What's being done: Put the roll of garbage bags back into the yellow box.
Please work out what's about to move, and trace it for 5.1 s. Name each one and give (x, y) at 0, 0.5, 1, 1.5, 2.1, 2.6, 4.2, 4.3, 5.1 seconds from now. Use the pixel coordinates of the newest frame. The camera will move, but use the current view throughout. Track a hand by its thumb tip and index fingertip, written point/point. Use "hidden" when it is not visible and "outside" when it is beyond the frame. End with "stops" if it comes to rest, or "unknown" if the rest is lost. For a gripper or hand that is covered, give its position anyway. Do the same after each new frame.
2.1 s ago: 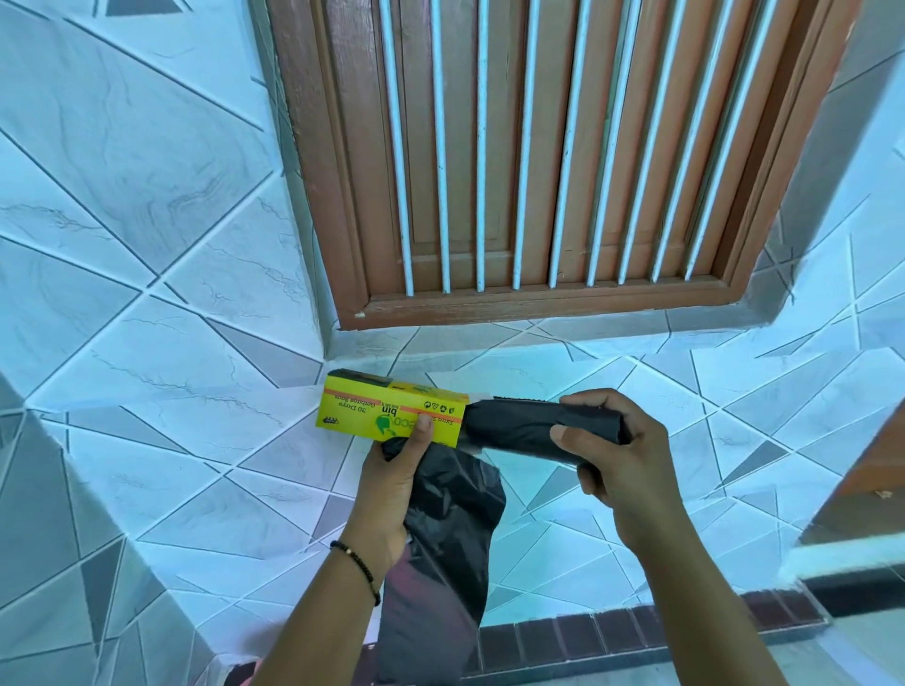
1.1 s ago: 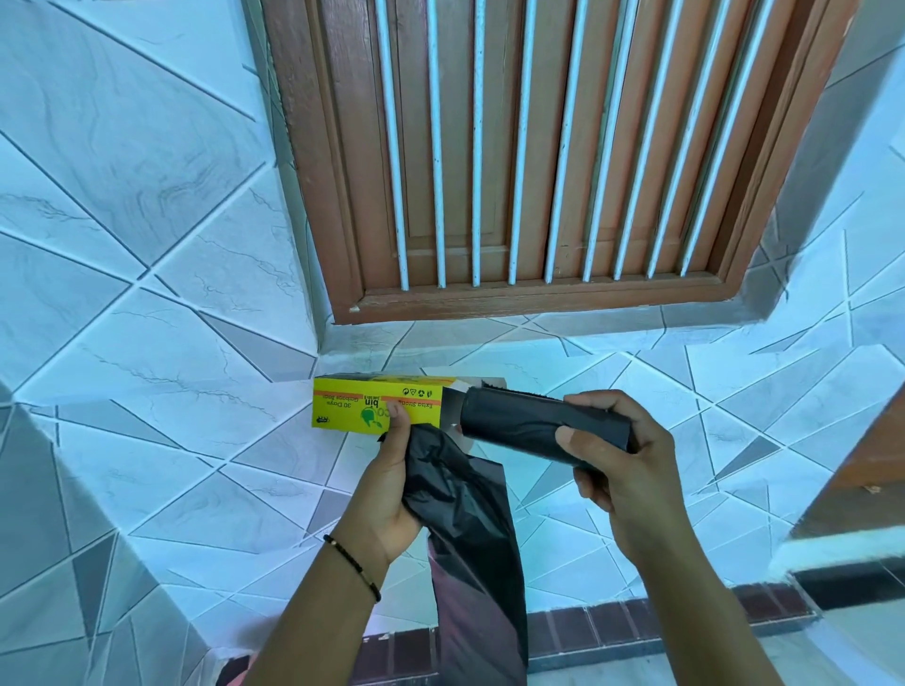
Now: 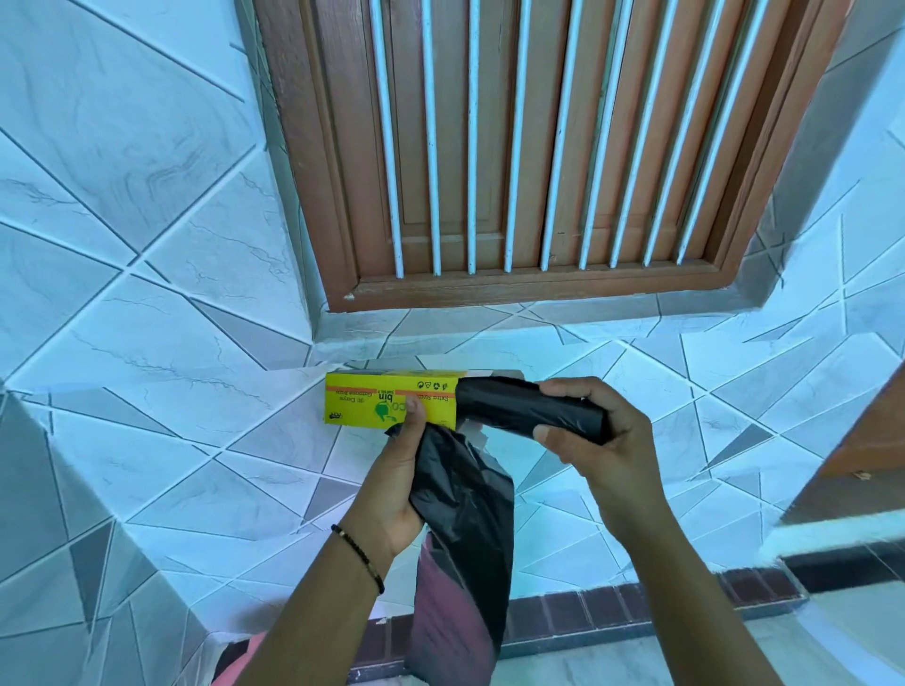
yellow garbage bag box: (392, 400) (410, 404) (391, 424) (403, 424) (398, 420) (401, 418) hidden hidden (444, 403)
roll of black garbage bags: (529, 410) (496, 424) (459, 401) hidden hidden hidden hidden hidden hidden
loose black garbage bag: (464, 545) (460, 548) (476, 563) (475, 547) (480, 549) (485, 547) hidden hidden (432, 534)
left hand: (427, 407)/(474, 426) (459, 408)/(465, 429) (433, 405)/(460, 421) (442, 424)/(481, 439) (447, 405)/(472, 423) (430, 406)/(486, 426) unknown
right hand: (537, 435)/(540, 395) (492, 415)/(517, 400) (480, 458)/(442, 407) (484, 420)/(506, 366) (487, 399)/(483, 368) (462, 428)/(464, 404) unknown

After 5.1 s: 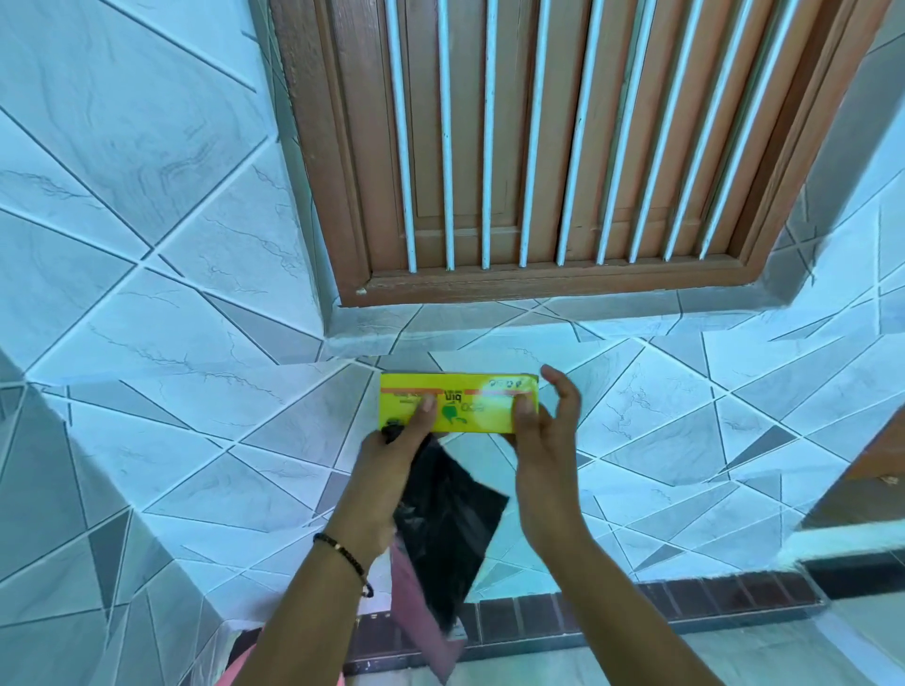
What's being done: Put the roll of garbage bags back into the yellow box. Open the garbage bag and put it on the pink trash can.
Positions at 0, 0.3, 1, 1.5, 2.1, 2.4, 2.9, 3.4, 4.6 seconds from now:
yellow garbage bag box: (458, 403) (477, 400) (449, 368) (430, 293) stops
loose black garbage bag: (444, 537) (455, 549) (428, 488) (400, 409) (402, 399) (420, 427) (449, 511) (425, 547) (421, 662)
left hand: (446, 395)/(456, 412) (444, 419)/(461, 414) (415, 358)/(424, 360) (416, 307)/(411, 299) (413, 293)/(401, 291) (398, 339)/(387, 346) (374, 380)/(433, 388) (391, 426)/(403, 434) (368, 596)/(385, 596)
right hand: (522, 392)/(533, 365) (540, 375)/(529, 359) (500, 373)/(513, 365) (462, 300)/(465, 290) (459, 311)/(472, 304) (452, 403)/(465, 376) (451, 435)/(442, 440) (440, 501)/(432, 493) (472, 605)/(430, 611)

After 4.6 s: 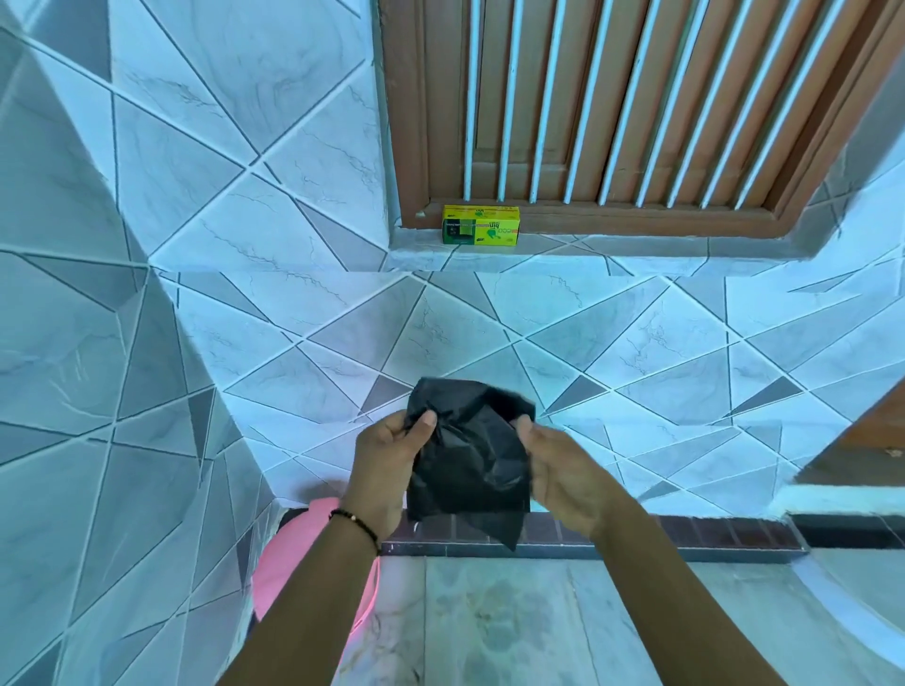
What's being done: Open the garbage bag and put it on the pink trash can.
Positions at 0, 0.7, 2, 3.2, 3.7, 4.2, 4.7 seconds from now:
loose black garbage bag: (470, 455) (490, 542) (405, 504) (454, 531) (463, 533) (443, 591) (458, 504)
left hand: (434, 413)/(445, 416) (440, 486)/(447, 500) (354, 440)/(366, 430) (426, 496)/(426, 501) (443, 518)/(450, 523) (454, 502)/(428, 528) (378, 492)/(371, 503)
right hand: (510, 419)/(478, 426) (515, 510)/(507, 491) (449, 543)/(471, 539) (459, 510)/(467, 522) (474, 507)/(479, 520) (438, 530)/(446, 534) (558, 494)/(555, 504)

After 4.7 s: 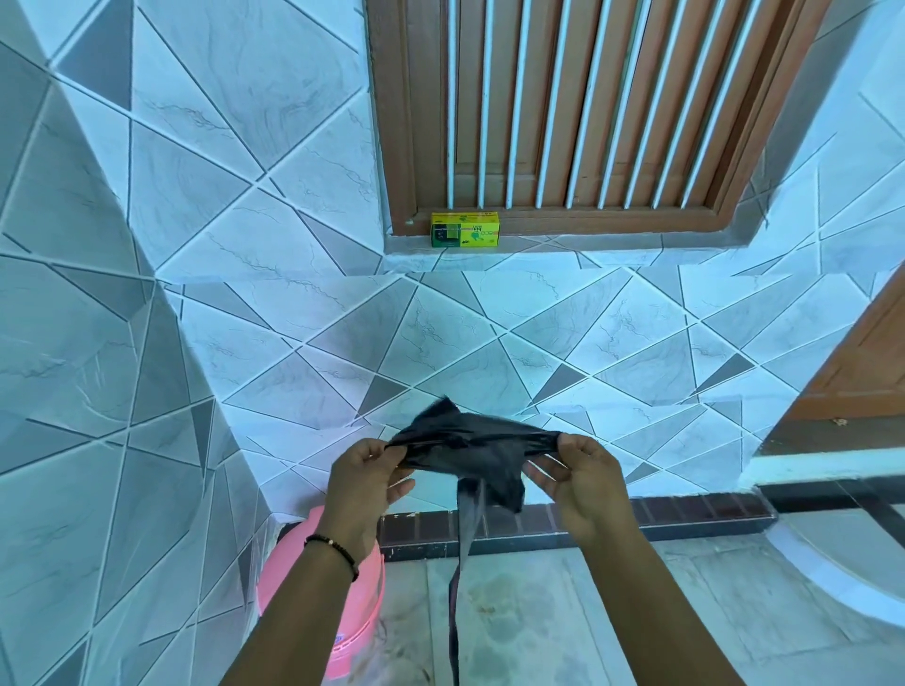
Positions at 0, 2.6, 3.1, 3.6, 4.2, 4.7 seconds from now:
loose black garbage bag: (474, 450) hidden (411, 515) (315, 489) (309, 495) (318, 535)

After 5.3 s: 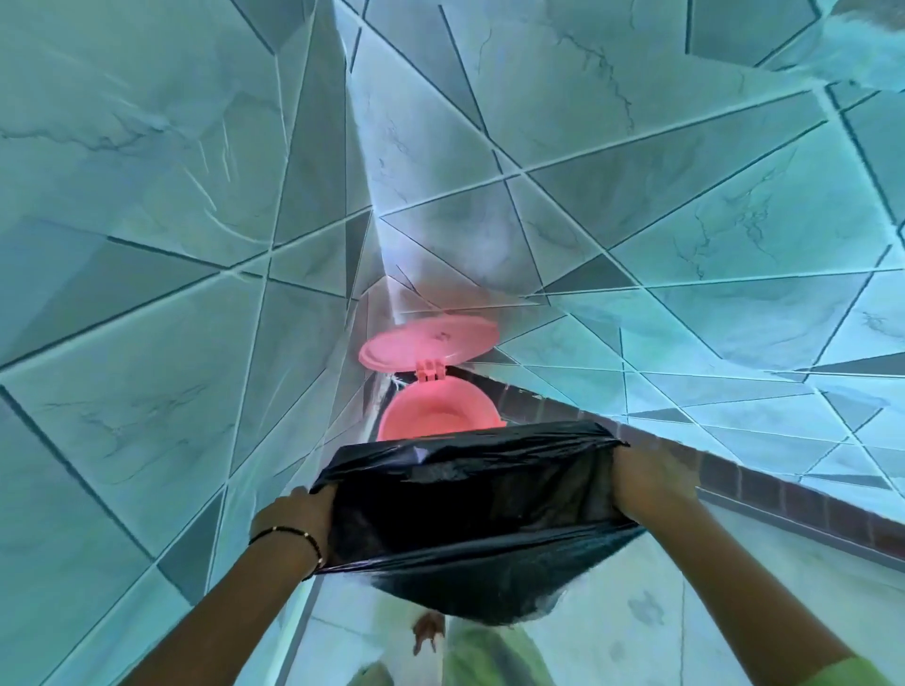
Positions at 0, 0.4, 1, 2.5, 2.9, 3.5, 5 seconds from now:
loose black garbage bag: (478, 512) (438, 427) (441, 465) (440, 429) (439, 445) (439, 441) (437, 434)
left hand: (328, 532)/(331, 483) (317, 475)/(312, 447) (352, 491)/(345, 480) (387, 470)/(376, 462) (377, 499)/(376, 493) (380, 426)/(372, 418) (375, 462)/(396, 467)
right hand: (621, 476)/(609, 460) (562, 429)/(549, 427) (535, 455)/(533, 452) (495, 468)/(483, 449) (509, 492)/(498, 487) (490, 402)/(488, 400) (513, 435)/(509, 429)

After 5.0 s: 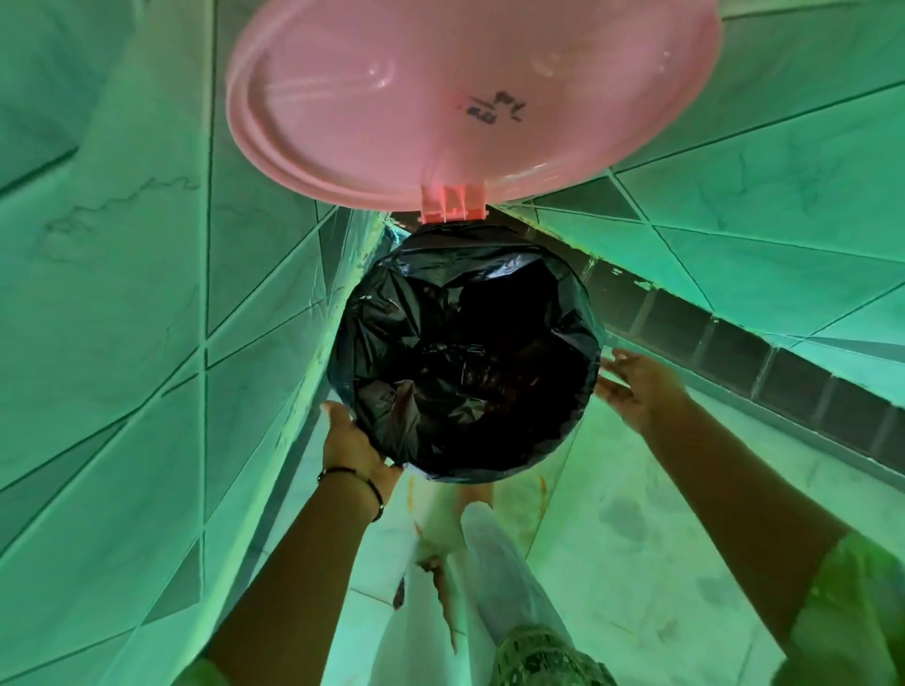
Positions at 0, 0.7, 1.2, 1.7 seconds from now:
loose black garbage bag: (467, 354) (483, 380) hidden hidden
pink trash can lid: (474, 88) (476, 117) (476, 362) (474, 379)
left hand: (336, 399)/(381, 399) (364, 114)/(354, 16) (426, 511)/(462, 413) (446, 493)/(436, 412)
right hand: (614, 368)/(606, 354) (620, 74)/outside (542, 481)/(493, 406) (569, 470)/(540, 408)

